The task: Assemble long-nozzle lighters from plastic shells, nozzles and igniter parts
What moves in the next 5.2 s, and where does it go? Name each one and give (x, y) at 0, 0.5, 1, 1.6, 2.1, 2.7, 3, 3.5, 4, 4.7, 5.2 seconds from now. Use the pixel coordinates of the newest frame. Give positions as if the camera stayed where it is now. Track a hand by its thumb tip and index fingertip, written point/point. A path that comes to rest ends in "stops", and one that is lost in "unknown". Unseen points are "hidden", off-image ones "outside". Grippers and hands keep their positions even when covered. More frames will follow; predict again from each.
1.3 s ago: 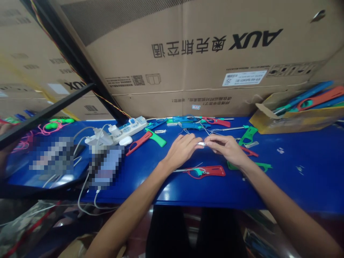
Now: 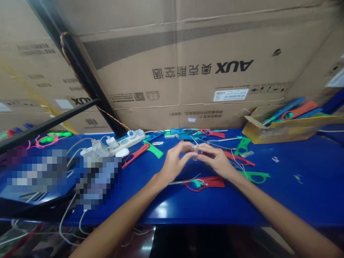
red lighter shell with green trigger: (207, 183) (207, 183) (207, 183) (199, 172) (199, 172) (199, 173) (198, 173) (199, 174) (198, 174) (199, 174) (201, 172)
metal nozzle with green tip: (173, 183) (173, 183) (170, 182) (167, 180) (168, 180) (168, 180) (168, 181) (169, 180) (169, 180) (166, 181) (182, 168)
small white lighter insert: (196, 148) (205, 140) (206, 160) (202, 161) (201, 163) (201, 165) (201, 165) (201, 165) (200, 166) (205, 166) (205, 166)
thin white rod: (195, 141) (204, 126) (200, 154) (197, 153) (197, 157) (197, 158) (197, 159) (197, 159) (196, 159) (195, 161) (198, 157)
left hand: (197, 153)/(193, 147) (200, 163)/(194, 165) (201, 177)/(196, 177) (195, 167)/(193, 170) (195, 165)/(194, 168) (194, 166)/(195, 168) (195, 166)/(195, 168) (195, 167)/(195, 169) (195, 167)/(195, 169) (190, 188)/(191, 173) (188, 177)/(194, 170)
right hand: (197, 156)/(192, 151) (204, 146)/(202, 142) (208, 165)/(208, 162) (204, 163)/(198, 161) (203, 167)/(197, 164) (203, 168)/(197, 166) (202, 168)/(195, 165) (202, 169)/(195, 166) (201, 169)/(194, 167) (204, 171)/(199, 169) (205, 170)/(201, 168)

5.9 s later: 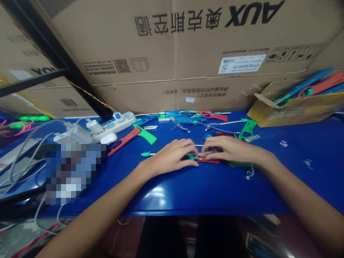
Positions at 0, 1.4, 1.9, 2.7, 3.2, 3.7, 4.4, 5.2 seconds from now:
metal nozzle with green tip: (153, 154) (152, 156) (151, 156) (147, 158) (144, 161) (141, 162) (139, 161) (137, 161)
right hand: (206, 158)/(203, 156) (204, 159)/(199, 158) (205, 157)/(199, 157) (204, 154)/(201, 156) (204, 156)/(198, 157) (203, 157)/(198, 155) (202, 159)/(194, 158) (204, 158)/(200, 157)

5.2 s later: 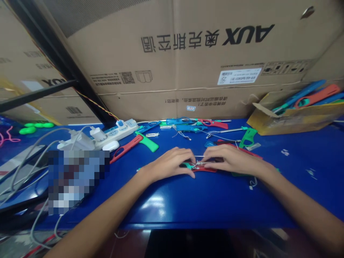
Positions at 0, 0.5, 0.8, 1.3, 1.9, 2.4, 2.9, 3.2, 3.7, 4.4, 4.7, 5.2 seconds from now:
red lighter shell with green trigger: (200, 168) (200, 167) (200, 168) (200, 164) (202, 162) (200, 161) stops
metal nozzle with green tip: (139, 169) (139, 169) (139, 169) hidden hidden hidden hidden hidden (181, 154) (153, 157) stops
thin white rod: (198, 156) (199, 157) (199, 157) (198, 155) (201, 153) (201, 151) (199, 152) (198, 150) (197, 146) stops
left hand: (197, 179)/(194, 166) (197, 179)/(196, 168) (197, 179)/(195, 167) (193, 170)/(191, 159) (189, 167)/(188, 160) (186, 163)/(187, 159) (185, 162)/(186, 158) (185, 161)/(186, 158) (188, 162)/(190, 153) (195, 156)/(195, 150) (193, 163)/(200, 157) (195, 164)/(196, 159)
right hand: (205, 167)/(202, 166) (206, 167)/(197, 166) (206, 167)/(197, 166) (205, 162)/(200, 161) (208, 160)/(204, 159) (207, 159)/(200, 157) (206, 161)/(198, 159) (205, 158)/(199, 156) (205, 153)/(201, 151) (203, 154)/(199, 150) (202, 154)/(197, 151) (201, 153)/(197, 152)

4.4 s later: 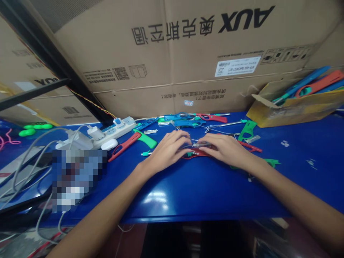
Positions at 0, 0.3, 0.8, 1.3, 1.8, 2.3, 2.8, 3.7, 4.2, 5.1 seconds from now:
metal nozzle with green tip: (150, 153) (152, 153) (151, 153) (150, 155) (184, 149) (185, 149) (185, 152) (154, 152) (155, 151) (172, 150)
left hand: (193, 151)/(193, 145) (192, 158)/(199, 152) (194, 159)/(194, 154) (193, 160)/(195, 155) (184, 152)/(184, 152) (184, 150)/(185, 150) (184, 152)/(186, 152) (193, 163)/(200, 153) (194, 163)/(201, 155) (175, 152)/(175, 152)
right hand: (202, 148)/(197, 145) (200, 149)/(196, 146) (199, 148)/(195, 147) (199, 149)/(195, 148) (200, 150)/(197, 149) (199, 149)/(196, 149) (202, 149)/(197, 152) (203, 153)/(201, 154) (203, 152)/(199, 154) (199, 149)/(198, 150)

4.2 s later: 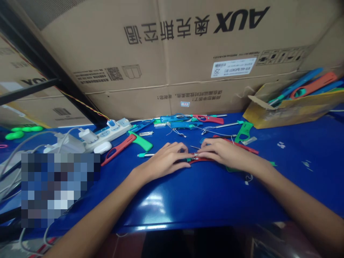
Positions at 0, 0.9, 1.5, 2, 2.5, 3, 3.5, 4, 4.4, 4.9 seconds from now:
metal nozzle with green tip: (150, 155) (168, 152) (172, 153) (173, 151) (175, 153) (175, 154) (175, 154) hidden hidden hidden
thin white rod: (195, 147) (192, 144) (193, 146) (194, 145) (194, 145) (194, 146) (193, 146) (187, 148) stops
left hand: (190, 166)/(198, 157) (171, 156)/(171, 155) (171, 153)/(174, 155) (172, 151)/(175, 153) (173, 153)/(177, 155) (173, 154)/(174, 158) (172, 153)/(172, 157) (174, 154)/(187, 152) (176, 153)/(187, 154) (177, 154)/(184, 155)
right hand: (199, 154)/(195, 157) (195, 152)/(195, 152) (194, 160)/(199, 156) (194, 160)/(200, 155) (194, 160)/(201, 156) (195, 160)/(200, 156) (195, 160)/(200, 156) (195, 160)/(187, 155) stops

